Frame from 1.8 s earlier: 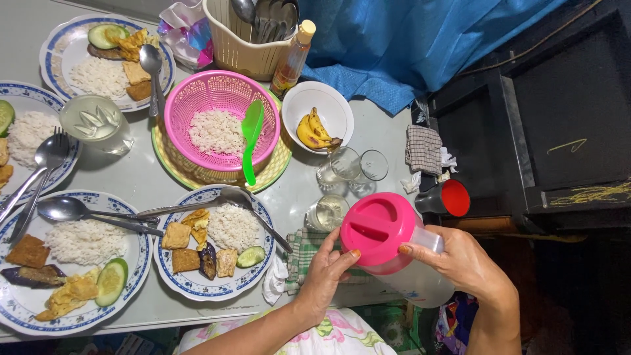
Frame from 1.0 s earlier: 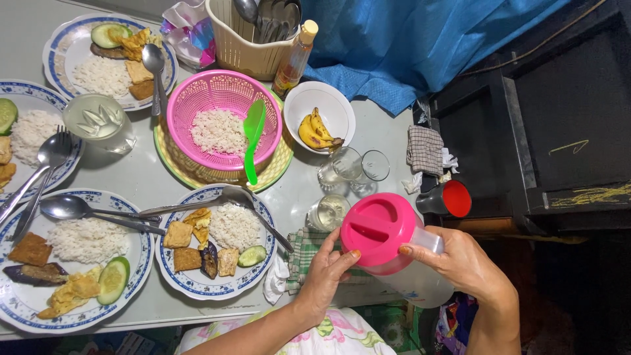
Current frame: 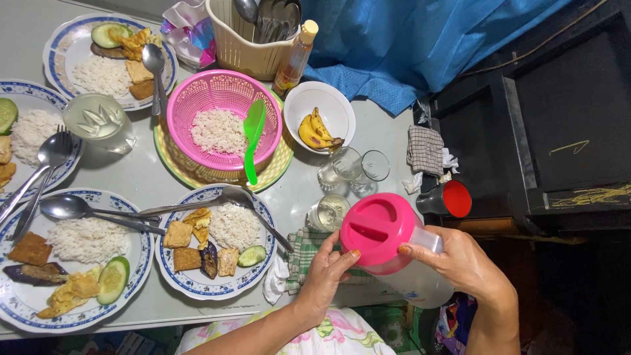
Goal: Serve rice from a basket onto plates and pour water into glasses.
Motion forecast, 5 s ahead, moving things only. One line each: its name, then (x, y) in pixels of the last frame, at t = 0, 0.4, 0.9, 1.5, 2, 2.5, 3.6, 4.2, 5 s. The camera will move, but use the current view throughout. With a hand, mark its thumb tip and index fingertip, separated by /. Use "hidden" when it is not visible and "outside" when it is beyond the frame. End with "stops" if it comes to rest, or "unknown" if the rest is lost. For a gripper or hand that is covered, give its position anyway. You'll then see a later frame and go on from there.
clear plastic pitcher with pink lid: (393, 247) (394, 246) (393, 247) (393, 247) (392, 246) (392, 246) (391, 245) (424, 249) (441, 249)
left hand: (354, 251)/(342, 231) (356, 251)/(347, 232) (356, 252)/(348, 232) (356, 251)/(347, 231) (354, 251)/(346, 230) (355, 251)/(346, 231) (354, 252)/(343, 230) (413, 278)/(395, 226) (450, 290)/(448, 235)
right hand: (401, 246)/(410, 245) (403, 247)/(412, 244) (402, 248)/(413, 247) (401, 248)/(411, 246) (402, 247)/(409, 244) (401, 248)/(410, 246) (401, 248)/(409, 244) (483, 272)/(478, 282) (516, 279)/(499, 277)

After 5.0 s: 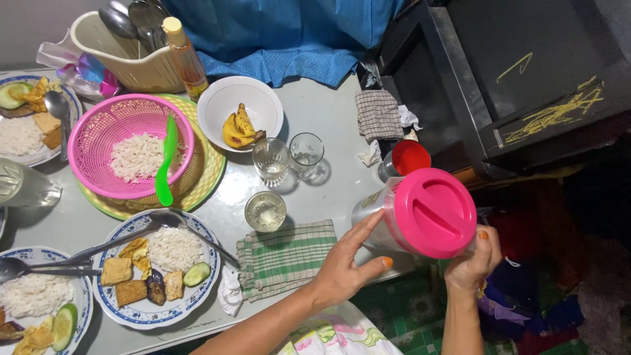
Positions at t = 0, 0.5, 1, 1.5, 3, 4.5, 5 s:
clear drinking glass: (265, 212) (265, 212) (264, 210) (249, 216) (50, 221) stops
clear drinking glass with ribbed base: (270, 161) (270, 161) (270, 161) (270, 161) (270, 161) (266, 161) (270, 203)
left hand: (389, 266)/(381, 207) (256, 209)/(239, 186) (250, 212)/(241, 197) (232, 220)/(225, 200) (0, 234)/(23, 210) (200, 226)/(192, 194) (263, 218)/(245, 189)
right hand: (483, 233)/(468, 235) (336, 266)/(354, 246) (257, 236)/(270, 181) (243, 239)/(253, 189) (48, 247)/(54, 195) (265, 185)/(273, 158) (282, 225)/(276, 214)

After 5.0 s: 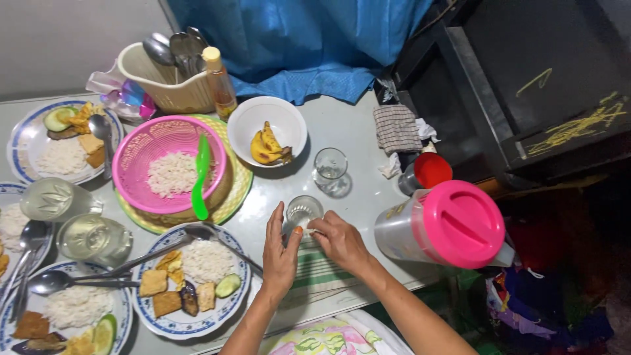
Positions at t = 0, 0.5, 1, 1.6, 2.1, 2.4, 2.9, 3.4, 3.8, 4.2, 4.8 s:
clear plastic pitcher with pink lid: (442, 226) (442, 226) (452, 225) (407, 226) stops
clear drinking glass with ribbed base: (304, 215) (318, 214) stops
left hand: (299, 229)/(280, 202) (345, 226)/(331, 197) (433, 254)/(416, 204) (395, 267)/(369, 217) (386, 272)/(347, 222) (385, 273)/(347, 221) (378, 269)/(342, 218) (375, 266)/(341, 217) (369, 262)/(341, 217) stops
right hand: (316, 235)/(310, 225) (402, 242)/(407, 232) (512, 239)/(501, 240) (445, 244)/(460, 252) (422, 252)/(434, 244) (417, 251)/(429, 238) (404, 248)/(414, 223) (400, 245)/(417, 228) (398, 239)/(414, 220) (400, 236)/(421, 224) (402, 234)/(422, 225)

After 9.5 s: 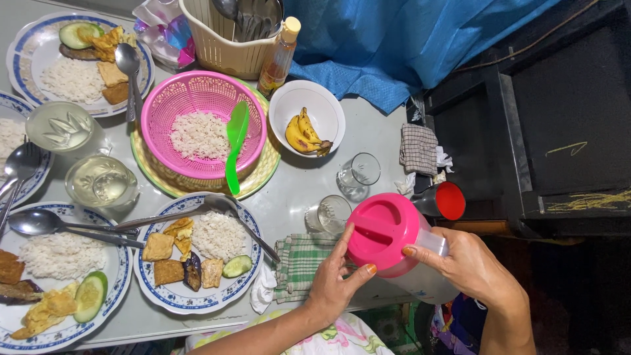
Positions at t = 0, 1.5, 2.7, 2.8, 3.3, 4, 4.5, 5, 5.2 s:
clear plastic pitcher with pink lid: (399, 246) (400, 246) (409, 246) stops
left hand: (373, 268)/(351, 221) (372, 269)/(351, 220) (371, 264)/(355, 221) (374, 267)/(359, 222) (376, 271)/(363, 229) stops
right hand: (406, 248)/(417, 241) (405, 249)/(418, 244) (418, 249)/(437, 250) (419, 247)/(437, 245) (422, 247)/(439, 244) (423, 248)/(438, 243) (424, 250)/(439, 246) stops

